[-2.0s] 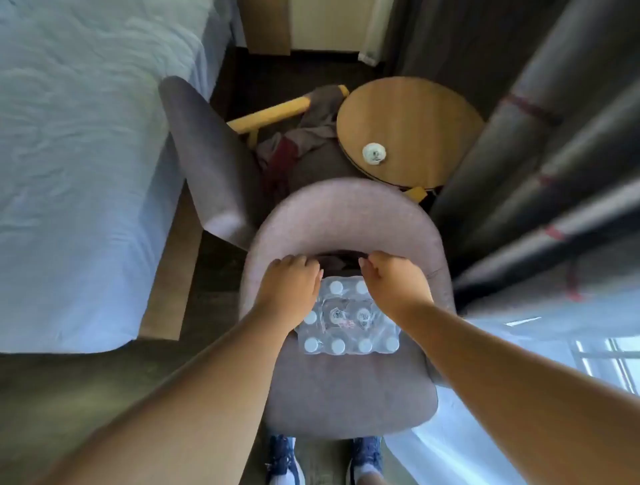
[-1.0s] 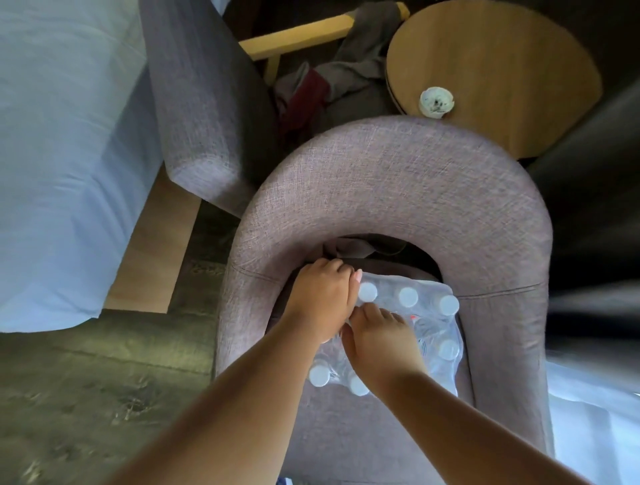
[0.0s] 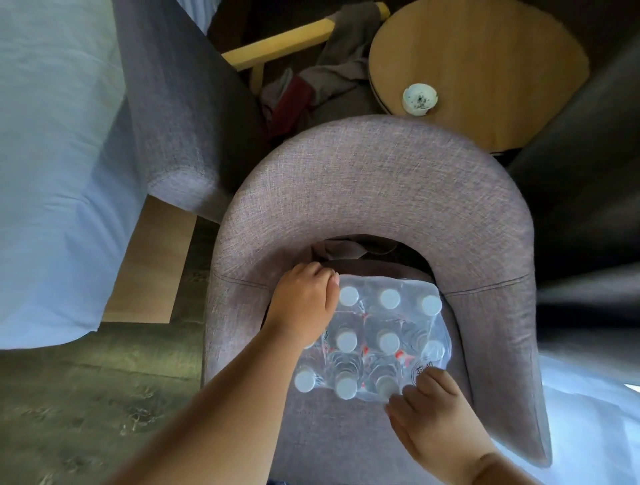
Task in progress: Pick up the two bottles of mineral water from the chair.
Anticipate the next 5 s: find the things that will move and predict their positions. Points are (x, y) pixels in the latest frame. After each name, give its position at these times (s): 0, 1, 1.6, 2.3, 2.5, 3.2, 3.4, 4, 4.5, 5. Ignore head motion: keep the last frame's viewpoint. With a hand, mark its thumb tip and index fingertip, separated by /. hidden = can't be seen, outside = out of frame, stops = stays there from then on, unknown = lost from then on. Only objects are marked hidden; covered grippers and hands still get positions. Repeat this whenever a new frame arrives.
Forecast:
clear water bottle with white cap and red-white label: (346, 347) (340, 346) (351, 358) (364, 304) (363, 294) (364, 283) (357, 291) (365, 298) (364, 301) (370, 307)
clear water bottle with white cap and red-white label: (387, 348) (387, 348) (387, 348) (387, 348) (387, 348) (387, 348) (387, 348) (392, 348) (437, 307) (415, 313)
clear plastic wrap of the bottle pack: (422, 370) (426, 388) stops
left hand: (328, 272)/(323, 288) (326, 274)/(324, 288) (325, 281)/(325, 294) (329, 276)/(327, 292) (335, 270)/(338, 274) (385, 332)/(371, 286) (381, 330)/(370, 289) (382, 333)/(375, 297) (385, 338)/(372, 295) (388, 344)/(380, 302)
right hand: (400, 402)/(414, 415) (367, 384)/(356, 345) (360, 377)/(344, 343) (368, 242)/(365, 256) (367, 234)/(369, 253) (369, 219)/(365, 239) (401, 242)/(395, 234) (392, 376)/(391, 357) (442, 254)/(460, 274) (429, 235)/(427, 259)

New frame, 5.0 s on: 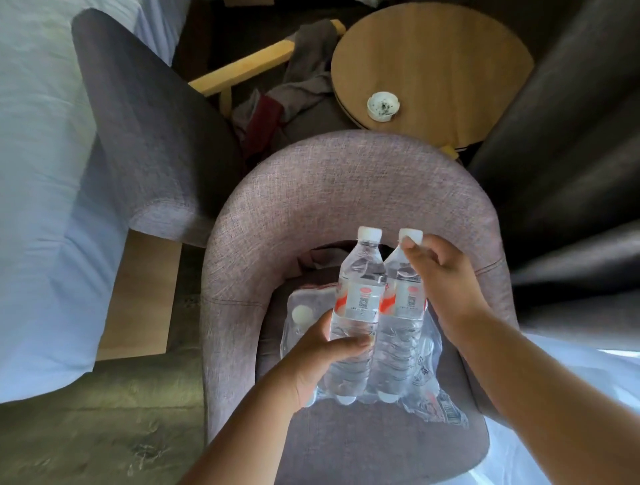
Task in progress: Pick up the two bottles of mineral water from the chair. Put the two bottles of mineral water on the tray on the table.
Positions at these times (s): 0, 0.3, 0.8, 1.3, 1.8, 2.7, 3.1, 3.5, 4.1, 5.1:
clear water bottle with white cap and red-white label: (357, 312) (359, 313) (355, 315) (426, 238) hidden hidden hidden hidden hidden hidden
left hand: (379, 345)/(369, 305) (379, 346)/(369, 307) (381, 344)/(372, 312) (577, 367)/(455, 233) unknown
right hand: (404, 238)/(406, 259) (414, 315)/(408, 322) (389, 315)/(385, 308) outside/(554, 199) unknown

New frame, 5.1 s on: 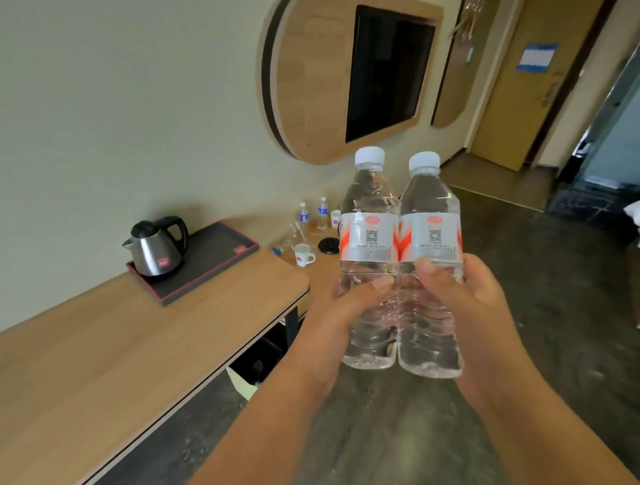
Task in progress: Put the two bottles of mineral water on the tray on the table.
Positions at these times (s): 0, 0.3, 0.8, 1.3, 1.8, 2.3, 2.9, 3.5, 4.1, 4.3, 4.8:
clear water bottle with white cap and red-white label: (369, 258) (316, 213) (227, 197) (208, 220) (219, 247) (225, 260) (224, 258) (224, 235) (223, 243) (224, 242) (214, 210)
clear water bottle with white cap and red-white label: (429, 264) (352, 206) (252, 182) (229, 208) (233, 229) (239, 244) (239, 241) (237, 229) (235, 233) (236, 230) (228, 203)
left hand: (385, 284)/(376, 257) (331, 228)/(330, 216) (251, 213)/(247, 192) (221, 229)/(214, 219) (232, 251)/(221, 247) (233, 267)/(224, 258) (233, 268)/(210, 253) (218, 220)/(211, 224) (219, 230)/(216, 230) (222, 229)/(217, 229) (209, 196)/(207, 198)
right hand: (423, 268)/(421, 252) (347, 207)/(346, 197) (253, 193)/(246, 180) (228, 221)/(218, 204) (237, 245)/(222, 225) (243, 256)/(229, 242) (244, 251)/(227, 236) (228, 221)/(228, 219) (236, 223)/(237, 224) (236, 223)/(238, 220) (222, 192)/(219, 193)

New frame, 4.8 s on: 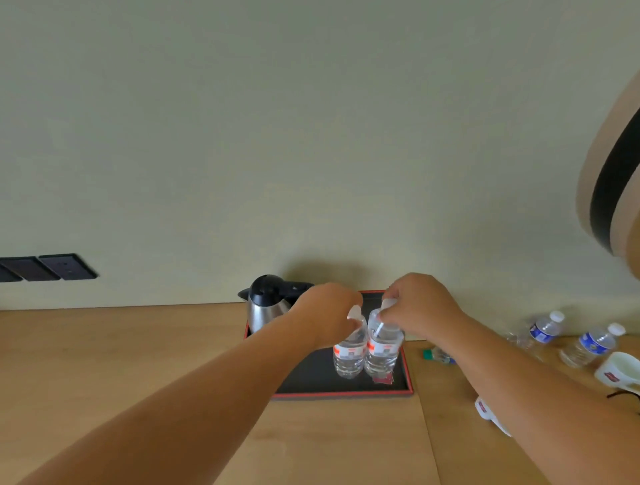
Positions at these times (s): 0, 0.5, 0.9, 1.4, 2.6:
clear water bottle with white cap and red-white label: (350, 347) (359, 283) stops
clear water bottle with white cap and red-white label: (384, 343) (383, 280) stops
left hand: (358, 315)/(355, 309) (364, 260)/(363, 252) (359, 260)/(358, 258) (360, 267)/(370, 245) (361, 267)/(355, 255)
right hand: (386, 316)/(382, 308) (387, 261)/(386, 260) (383, 263)/(388, 262) (368, 255)/(387, 247) (389, 258)/(388, 259)

